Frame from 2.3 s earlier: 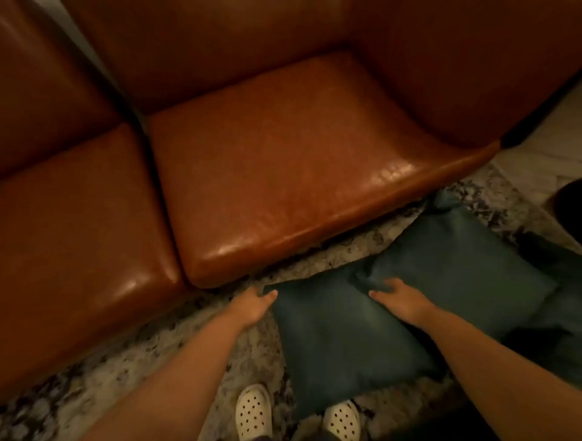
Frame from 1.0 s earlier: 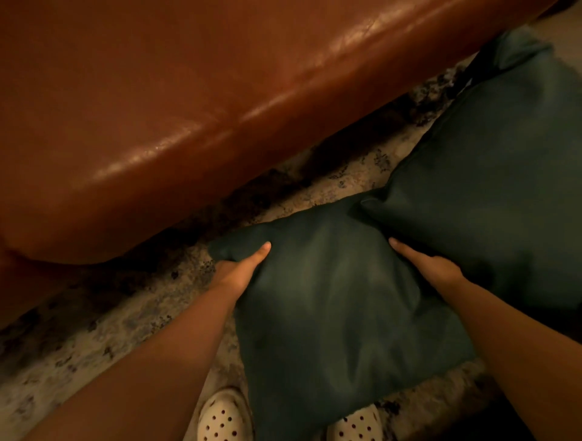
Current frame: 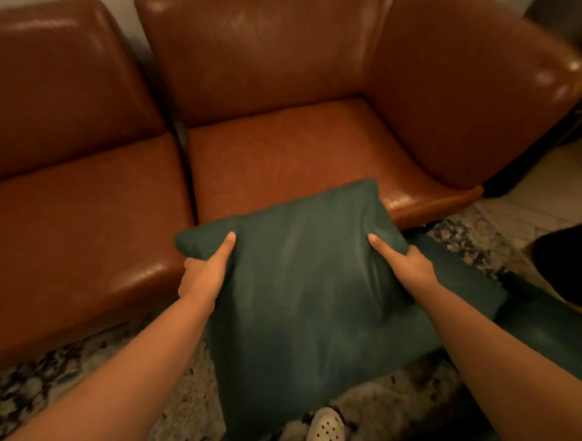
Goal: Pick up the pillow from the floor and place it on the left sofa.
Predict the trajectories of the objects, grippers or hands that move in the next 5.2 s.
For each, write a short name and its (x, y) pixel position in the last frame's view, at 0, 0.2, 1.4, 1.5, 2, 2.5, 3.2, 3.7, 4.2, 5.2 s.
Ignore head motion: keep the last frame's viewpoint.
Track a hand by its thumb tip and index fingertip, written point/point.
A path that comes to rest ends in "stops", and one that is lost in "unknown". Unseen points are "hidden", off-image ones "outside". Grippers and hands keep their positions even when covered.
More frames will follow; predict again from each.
teal zippered throw pillow: (309, 305) (286, 248) outside outside outside outside outside outside outside outside
left hand: (233, 231)/(208, 251) (145, 186)/(160, 221) outside outside outside outside outside outside outside outside
right hand: (372, 236)/(390, 250) (368, 189)/(382, 193) (0, 39)/(85, 112) (6, 48)/(79, 117) outside outside outside outside outside outside

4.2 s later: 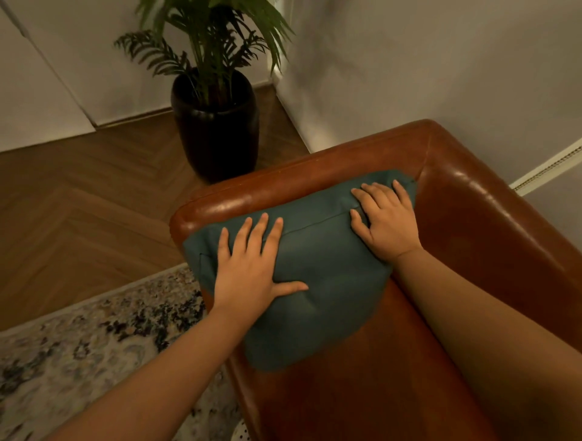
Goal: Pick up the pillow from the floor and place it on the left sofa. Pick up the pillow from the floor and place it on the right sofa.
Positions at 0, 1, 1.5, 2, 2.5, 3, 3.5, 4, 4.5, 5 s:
teal zippered throw pillow: (307, 268) (288, 252) stops
left hand: (309, 287)/(273, 227) outside unknown
right hand: (353, 210)/(358, 194) outside unknown

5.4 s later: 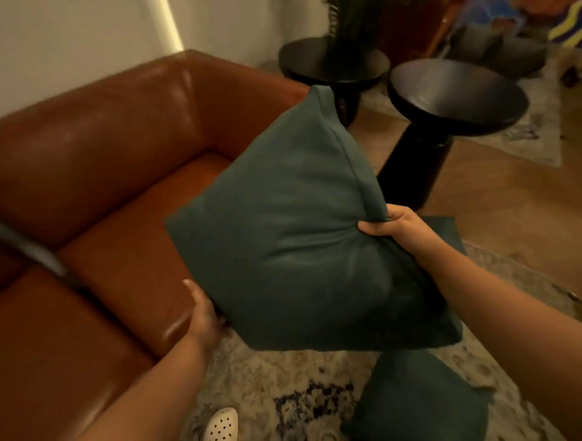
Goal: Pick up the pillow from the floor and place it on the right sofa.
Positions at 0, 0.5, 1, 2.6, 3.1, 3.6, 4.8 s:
large teal throw pillow: (309, 246) (146, 239) (45, 268) hidden hidden hidden (239, 148)
left hand: (188, 277)/(223, 278) outside outside unknown
right hand: (360, 229)/(352, 216) (195, 194)/(180, 161) (69, 212)/(43, 180) unknown

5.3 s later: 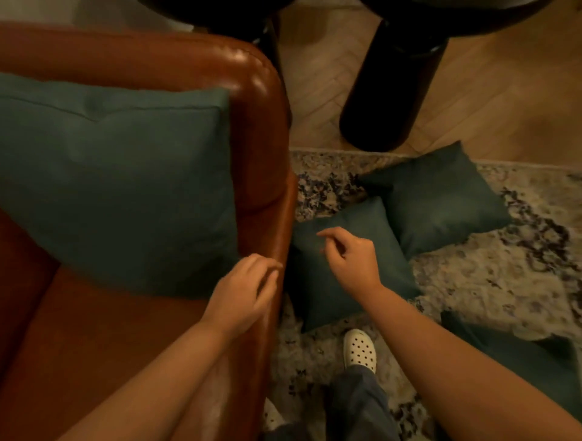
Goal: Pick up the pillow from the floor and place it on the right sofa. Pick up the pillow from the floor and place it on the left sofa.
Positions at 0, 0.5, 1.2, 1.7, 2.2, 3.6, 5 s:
teal rectangular throw pillow: (346, 264) (346, 264) (352, 265) (370, 264) (423, 246) outside hidden
left hand: (276, 272)/(281, 263) (325, 269)/(320, 275) (320, 257)/(304, 274) (342, 252)/(329, 263) (363, 222)/(374, 231) unknown
right hand: (328, 237)/(319, 234) (395, 255)/(397, 256) (380, 251)/(397, 251) (411, 236)/(412, 245) (506, 232)/(476, 234) outside/(34, 261) unknown

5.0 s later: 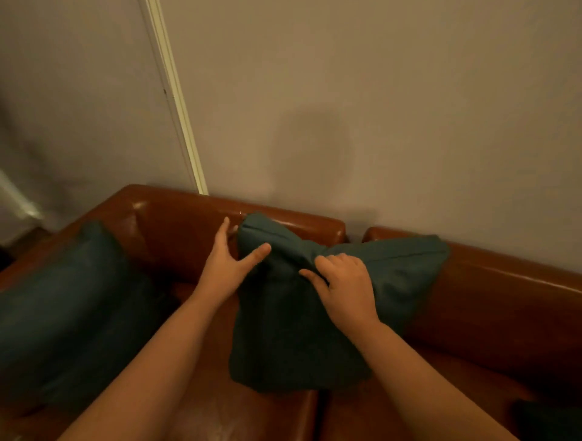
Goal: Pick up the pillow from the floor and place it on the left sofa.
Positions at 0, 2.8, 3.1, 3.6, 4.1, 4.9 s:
teal rectangular throw pillow: (323, 305) (219, 263) (218, 270) (213, 262) (215, 266) (187, 286)
left hand: (268, 248)/(231, 218) (170, 245)/(173, 257) (168, 252)/(168, 265) (192, 247)/(167, 227) (196, 246)/(173, 229) (191, 310)/(192, 305)
right hand: (302, 271)/(321, 280) (281, 251)/(282, 259) (272, 259)/(281, 261) (270, 254)/(271, 250) (276, 246)/(283, 255) (289, 298)/(283, 292)

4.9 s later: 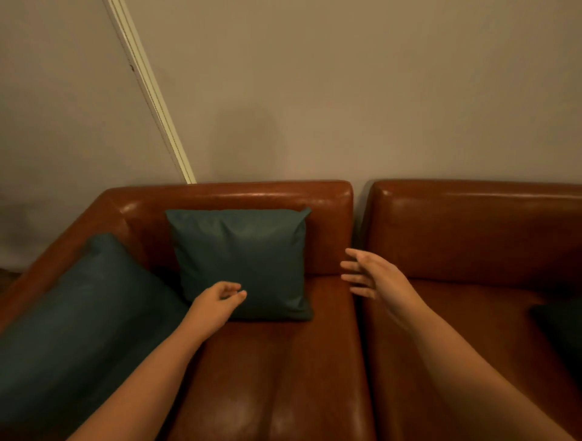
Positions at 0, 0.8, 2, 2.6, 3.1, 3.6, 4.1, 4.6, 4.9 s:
left hand: (246, 293)/(242, 288) (412, 387)/(421, 393) unknown
right hand: (358, 252)/(346, 249) outside unknown

